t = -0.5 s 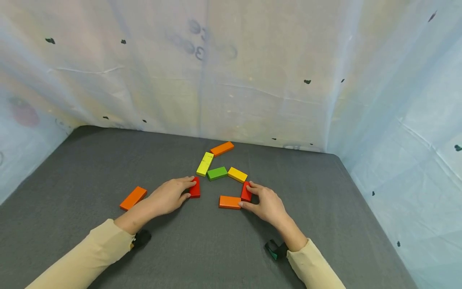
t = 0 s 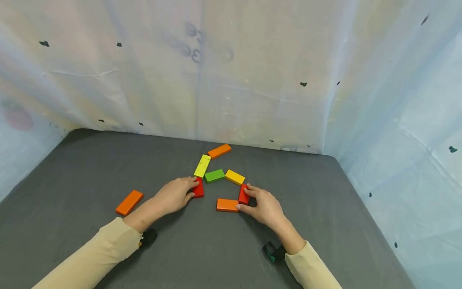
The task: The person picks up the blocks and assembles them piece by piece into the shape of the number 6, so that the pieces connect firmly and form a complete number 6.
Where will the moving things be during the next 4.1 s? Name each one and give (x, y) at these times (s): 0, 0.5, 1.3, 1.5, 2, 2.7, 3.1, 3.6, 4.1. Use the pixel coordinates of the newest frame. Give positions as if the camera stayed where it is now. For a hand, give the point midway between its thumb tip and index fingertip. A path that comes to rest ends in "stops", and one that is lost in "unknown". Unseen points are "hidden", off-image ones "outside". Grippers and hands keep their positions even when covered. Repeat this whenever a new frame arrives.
orange block: (129, 202) (129, 203) (130, 204) (130, 204) (153, 204) (164, 205) (183, 210) (202, 211) (209, 207)
left hand: (193, 189) (166, 192) (130, 207) (129, 206) (153, 206) (155, 214) (176, 223) (196, 223) (205, 220)

